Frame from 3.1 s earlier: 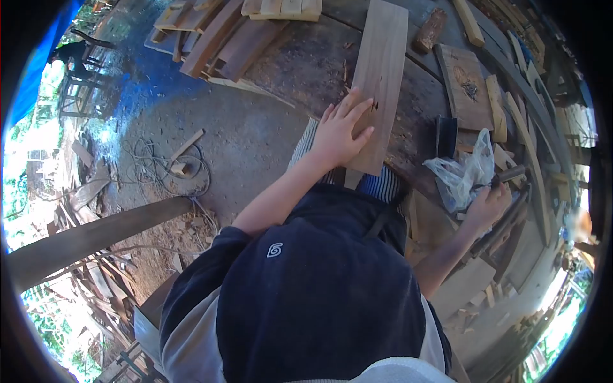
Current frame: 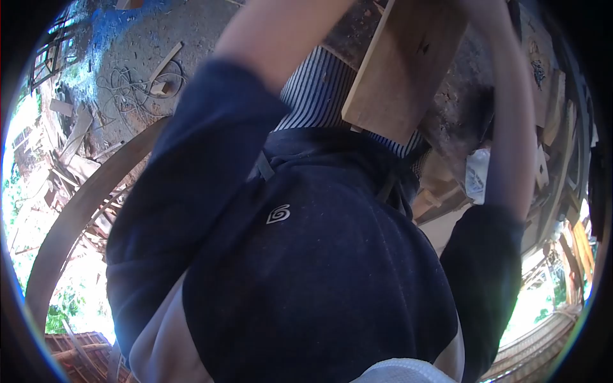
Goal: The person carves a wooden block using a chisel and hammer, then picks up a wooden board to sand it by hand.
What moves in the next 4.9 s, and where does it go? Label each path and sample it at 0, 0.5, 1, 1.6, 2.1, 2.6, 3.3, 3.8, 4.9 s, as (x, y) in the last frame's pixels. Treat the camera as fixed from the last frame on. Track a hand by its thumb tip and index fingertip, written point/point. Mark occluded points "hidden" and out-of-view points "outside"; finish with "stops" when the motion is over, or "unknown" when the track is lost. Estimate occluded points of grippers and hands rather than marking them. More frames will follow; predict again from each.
small wooden sanding block: hidden (428, 71) hidden (442, 81) outside (467, 15) (431, 103) hidden (458, 32)

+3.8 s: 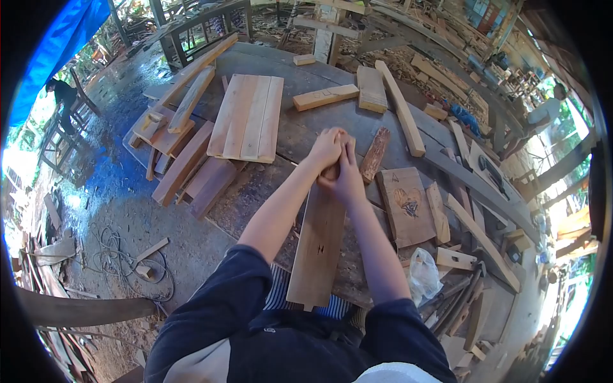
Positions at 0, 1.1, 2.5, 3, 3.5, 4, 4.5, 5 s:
small wooden sanding block: (338, 156) (328, 234) (334, 168) (324, 270) (342, 152) (317, 284) (341, 156) (317, 275)
left hand: (338, 134)/(342, 131) (327, 213)/(331, 205) (333, 145)/(339, 143) (317, 251)/(325, 245) (337, 131)/(341, 130) (310, 265)/(316, 255) (336, 134)/(340, 133) (310, 255)/(317, 248)
right hand: (319, 178)/(344, 143) (309, 266)/(333, 224) (318, 193)/(342, 159) (304, 301)/(329, 265) (328, 176)/(349, 142) (301, 316)/(316, 281) (326, 180)/(346, 147) (302, 309)/(314, 272)

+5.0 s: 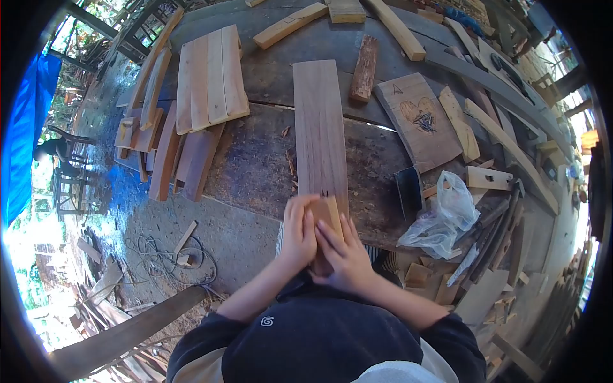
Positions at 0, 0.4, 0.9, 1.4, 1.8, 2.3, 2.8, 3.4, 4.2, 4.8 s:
small wooden sanding block: (324, 230) (317, 76) (325, 232) (322, 67) (321, 230) (311, 80) (320, 191) (323, 156) (309, 90) (299, 103)
left hand: (308, 209)/(316, 198) (307, 52)/(313, 51) (311, 211)/(320, 198) (310, 44)/(314, 41) (306, 211)/(313, 197) (305, 52)/(311, 51) (308, 164)/(313, 155) (312, 132)/(315, 123) (299, 63)/(303, 56) (431, 341)/(453, 325)
right hand: (317, 271)/(318, 229) (305, 111)/(319, 65) (311, 267)/(320, 222) (305, 100)/(320, 53) (317, 268)/(315, 224) (290, 109)/(307, 63) (319, 225)/(318, 180) (315, 196)/(325, 144) (300, 129)/(307, 72) (289, 135)/(298, 87)

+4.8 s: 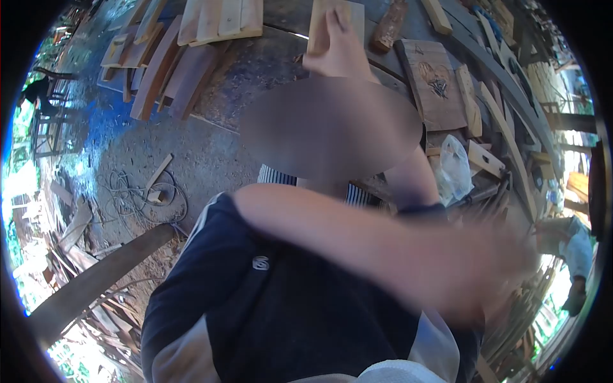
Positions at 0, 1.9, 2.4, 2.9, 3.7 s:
small wooden sanding block: (328, 29) hidden (340, 145) (352, 109) (368, 57)

